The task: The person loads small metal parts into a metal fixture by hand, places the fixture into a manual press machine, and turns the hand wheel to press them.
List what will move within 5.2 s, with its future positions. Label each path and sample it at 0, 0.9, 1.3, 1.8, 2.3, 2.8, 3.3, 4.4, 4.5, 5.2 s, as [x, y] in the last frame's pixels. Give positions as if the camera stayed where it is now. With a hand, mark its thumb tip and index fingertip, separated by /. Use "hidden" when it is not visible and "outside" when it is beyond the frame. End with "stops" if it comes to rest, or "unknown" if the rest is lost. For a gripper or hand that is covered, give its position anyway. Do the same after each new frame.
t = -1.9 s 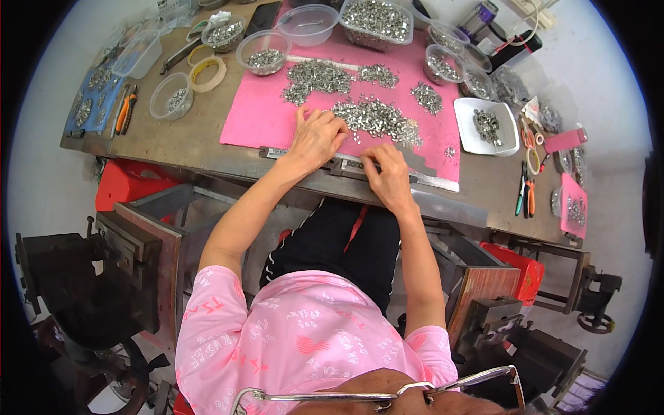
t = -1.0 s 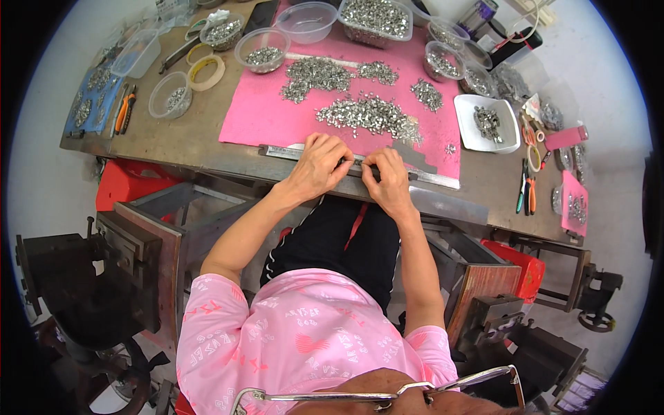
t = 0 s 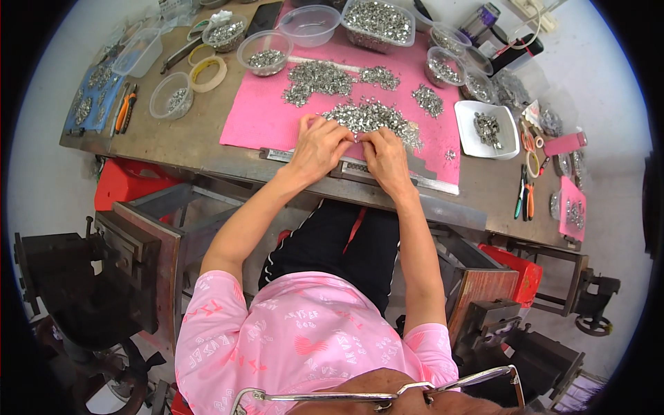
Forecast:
left hand: [349, 145]/[348, 139] [363, 159]/[361, 154] [362, 172]/[361, 166] [336, 131]/[337, 126] [338, 131]/[337, 127] [338, 128]/[341, 126] [371, 174]/[372, 168] [335, 174]/[327, 156] [335, 178]/[326, 162] [336, 176]/[326, 162]
right hand: [365, 143]/[364, 138] [376, 174]/[378, 169] [373, 161]/[375, 157] [355, 137]/[359, 135] [354, 137]/[356, 135] [393, 161]/[396, 159] [384, 178]/[387, 173] [394, 188]/[405, 175] stops

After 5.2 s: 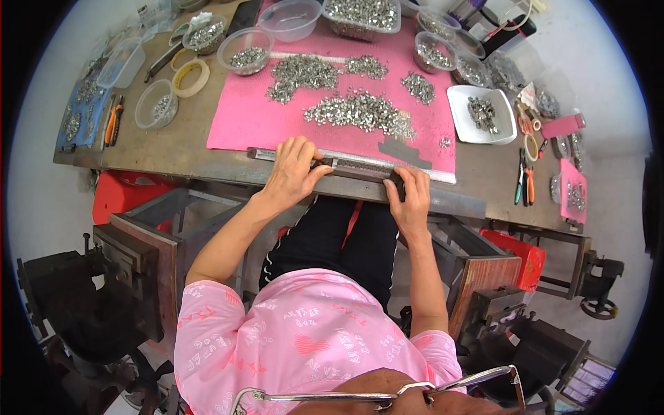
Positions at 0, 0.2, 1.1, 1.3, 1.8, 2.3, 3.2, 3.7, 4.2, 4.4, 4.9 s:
left hand: [327, 171]/[315, 158] [335, 162]/[329, 135] [343, 143]/[341, 137] [348, 143]/[345, 136] [349, 143]/[346, 137] [352, 144]/[354, 138] [354, 144]/[352, 138] [342, 163]/[340, 157] stops
right hand: [390, 181]/[400, 170] [390, 169]/[395, 155] [390, 148]/[388, 141] [389, 150]/[388, 144] [374, 148]/[375, 144] [376, 150]/[377, 147] [367, 141]/[368, 138] [358, 163]/[359, 158] [361, 161]/[361, 155] [369, 151]/[369, 146] [364, 159]/[366, 157]

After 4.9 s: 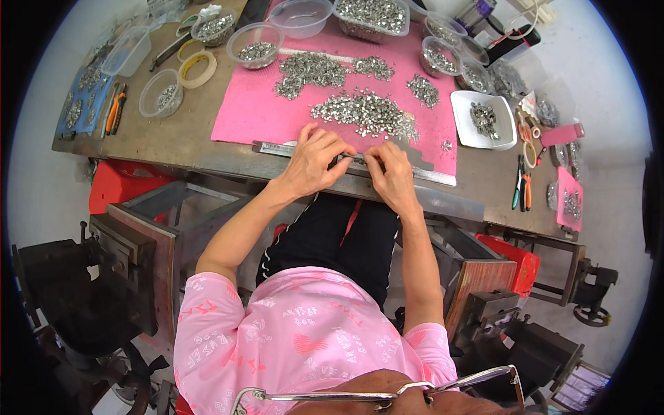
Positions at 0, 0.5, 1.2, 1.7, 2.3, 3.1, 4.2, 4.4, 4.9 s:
left hand: [345, 162]/[347, 154] [357, 162]/[353, 151] [354, 132]/[353, 127] [352, 135]/[350, 130] [359, 163]/[357, 158] [365, 166]/[369, 154] [368, 159]/[369, 144] [360, 149]/[364, 131] [349, 144]/[345, 140]
right hand: [367, 159]/[369, 156] [383, 147]/[383, 143] [375, 158]/[376, 157] [373, 155]/[374, 152] [378, 141]/[379, 137] [385, 138]/[388, 137] [381, 141]/[379, 135] [382, 144]/[379, 138] [372, 145]/[376, 141]

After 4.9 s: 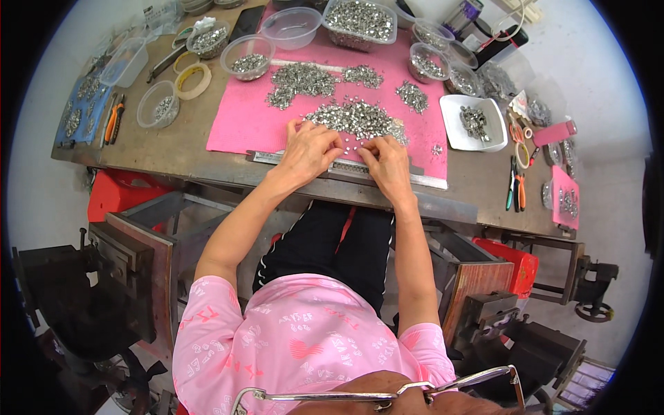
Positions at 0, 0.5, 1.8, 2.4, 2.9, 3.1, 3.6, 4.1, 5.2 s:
left hand: [340, 152]/[336, 147] [346, 151]/[343, 146] [366, 170]/[365, 163] [351, 146]/[349, 142] [347, 149]/[344, 145] [346, 148]/[343, 144] [371, 171]/[369, 166] [375, 175]/[375, 167] [269, 167]/[263, 148]
right hand: [363, 151]/[367, 147] [375, 158]/[377, 156] [380, 161]/[382, 157] [374, 157]/[375, 153] [381, 161]/[384, 159] [382, 175]/[385, 172] [383, 172]/[386, 168] [385, 172]/[386, 168] [388, 173]/[397, 166]

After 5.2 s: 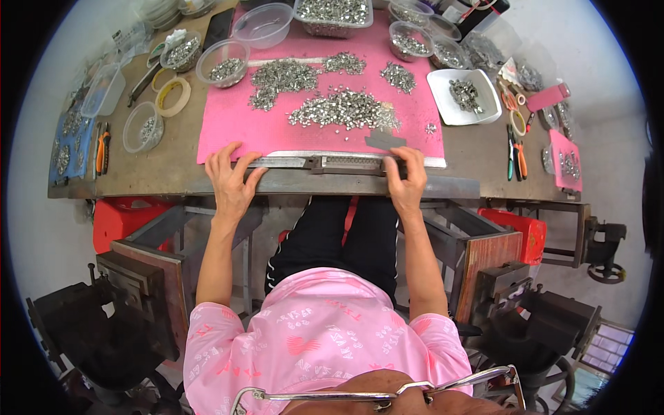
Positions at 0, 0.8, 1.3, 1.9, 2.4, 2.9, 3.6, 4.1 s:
long silver metal strip: [270, 162] [347, 161] stops
left hand: [263, 170]/[253, 152] [357, 165]/[362, 148] [358, 177]/[363, 160] [357, 95]/[362, 88] [359, 87]/[360, 82] [358, 86]/[358, 81] [353, 79]/[348, 78] [354, 148]/[353, 144]
right hand: [383, 159]/[392, 151] [391, 167]/[391, 159] [402, 157]/[398, 155] [398, 94]/[401, 95] [397, 98]/[400, 97] [409, 139]/[409, 137] [381, 167]/[382, 163] [379, 171]/[379, 165]

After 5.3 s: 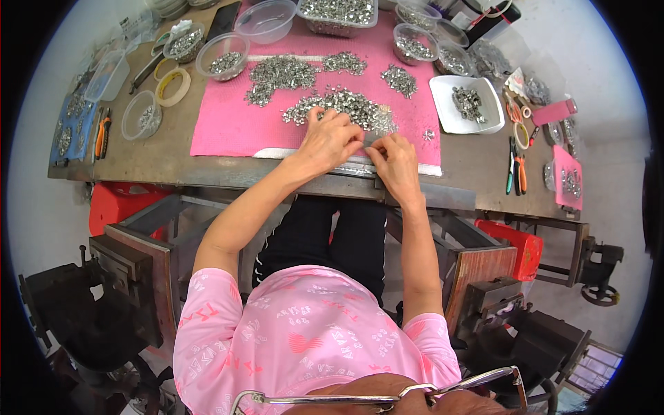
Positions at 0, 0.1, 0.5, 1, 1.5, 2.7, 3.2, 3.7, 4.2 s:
left hand: [358, 145]/[356, 140] [356, 146]/[353, 141] [352, 146]/[351, 144] [352, 156]/[351, 153] [356, 170]/[358, 166] [358, 140]/[365, 132] [371, 132]/[373, 127] stops
right hand: [372, 149]/[376, 147] [371, 148]/[377, 147] [373, 164]/[376, 164] [367, 172]/[370, 169] [386, 166]/[385, 163] [385, 148]/[379, 133] [394, 152]/[390, 137] [394, 149]/[394, 142] [393, 137]/[392, 131]

